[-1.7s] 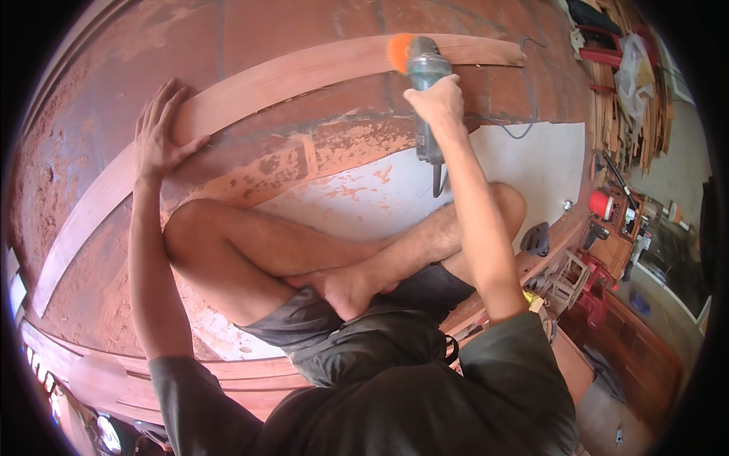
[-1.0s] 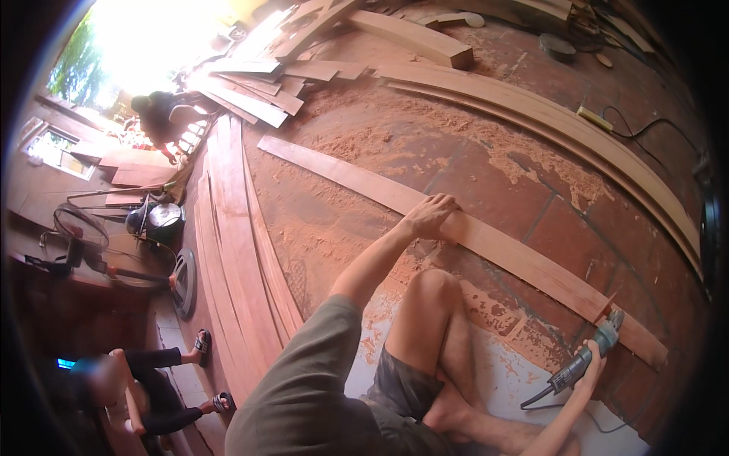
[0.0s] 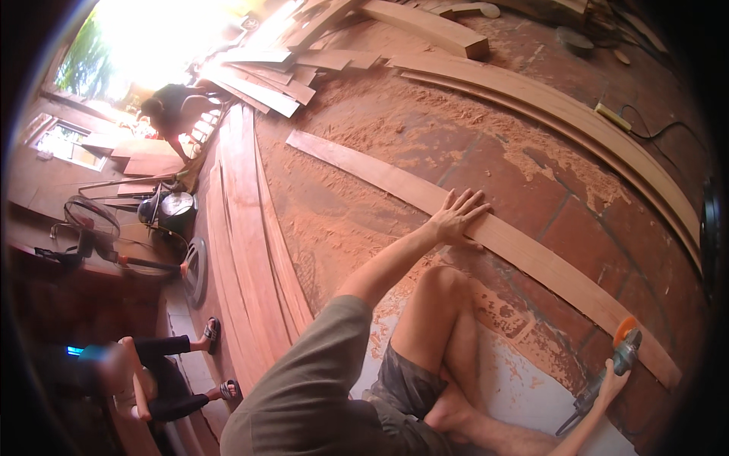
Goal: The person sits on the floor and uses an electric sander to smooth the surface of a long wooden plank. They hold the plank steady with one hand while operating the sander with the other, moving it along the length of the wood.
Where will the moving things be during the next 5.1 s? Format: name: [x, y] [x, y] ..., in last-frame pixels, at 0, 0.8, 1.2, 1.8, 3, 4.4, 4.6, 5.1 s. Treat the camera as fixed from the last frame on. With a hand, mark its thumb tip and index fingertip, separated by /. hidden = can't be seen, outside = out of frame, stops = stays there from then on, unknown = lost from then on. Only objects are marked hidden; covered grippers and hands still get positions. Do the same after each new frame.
teal electric sander with orange disc: [612, 369] [598, 340] [599, 327] [590, 322] [576, 296] [585, 329] [558, 308] [577, 325]
long thin wooden plank: [490, 231] hidden hidden hidden [503, 238] hidden hidden [507, 239]
right hand: [613, 361]/[628, 359] [591, 341]/[613, 332] [591, 325]/[611, 324] [579, 323]/[600, 320] [559, 298]/[585, 300] [569, 327]/[594, 335] [545, 316]/[572, 315] [562, 327]/[586, 333]

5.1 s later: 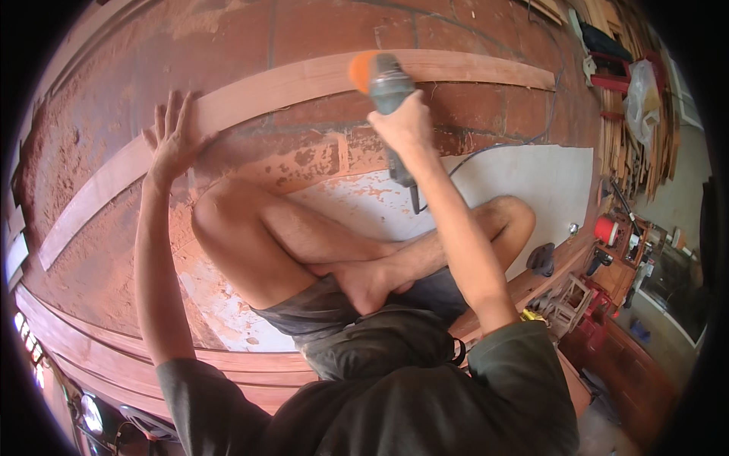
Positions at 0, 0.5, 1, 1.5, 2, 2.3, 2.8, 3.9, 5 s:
teal electric sander with orange disc: [394, 100] [443, 97] [436, 102] [386, 96] [449, 100] [410, 93] [418, 95] [456, 93] [437, 93]
long thin wooden plank: [244, 99] [243, 99] [246, 100] [243, 99] [241, 100] [247, 97] [241, 100] [248, 110] [254, 114]
left hand: [211, 134]/[188, 94] [211, 134]/[189, 93] [208, 135]/[187, 96] [211, 136]/[188, 95] [212, 135]/[190, 94] [212, 134]/[190, 94] [214, 135]/[190, 94] [229, 141]/[215, 102] [218, 147]/[178, 110]
right hand: [379, 115]/[411, 99] [421, 103]/[455, 98] [419, 110]/[449, 99] [372, 112]/[406, 90] [430, 107]/[460, 99] [394, 105]/[429, 91] [399, 105]/[426, 95] [439, 95]/[449, 92] [418, 103]/[451, 89]

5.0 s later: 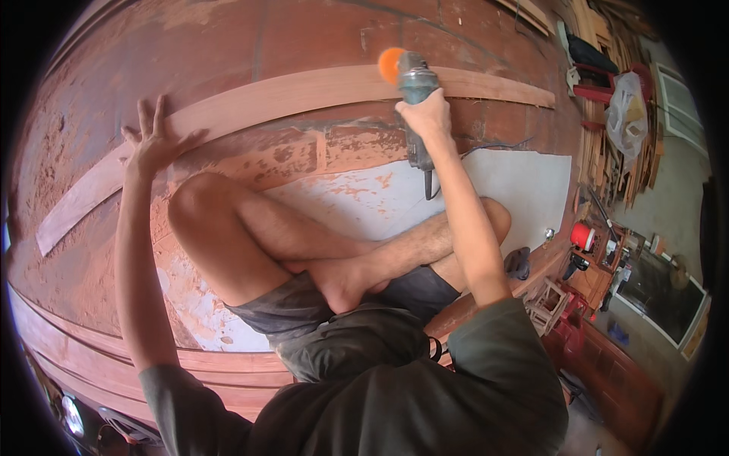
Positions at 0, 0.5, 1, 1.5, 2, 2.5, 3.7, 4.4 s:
teal electric sander with orange disc: [419, 97] [433, 99] [440, 94] [431, 93] [434, 102] [433, 113] [424, 108] [379, 101]
right hand: [400, 105]/[434, 94] [417, 106]/[446, 95] [420, 100]/[451, 93] [414, 100]/[447, 90] [417, 110]/[448, 101] [416, 122]/[447, 109] [405, 116]/[439, 108] [362, 119]/[395, 95]

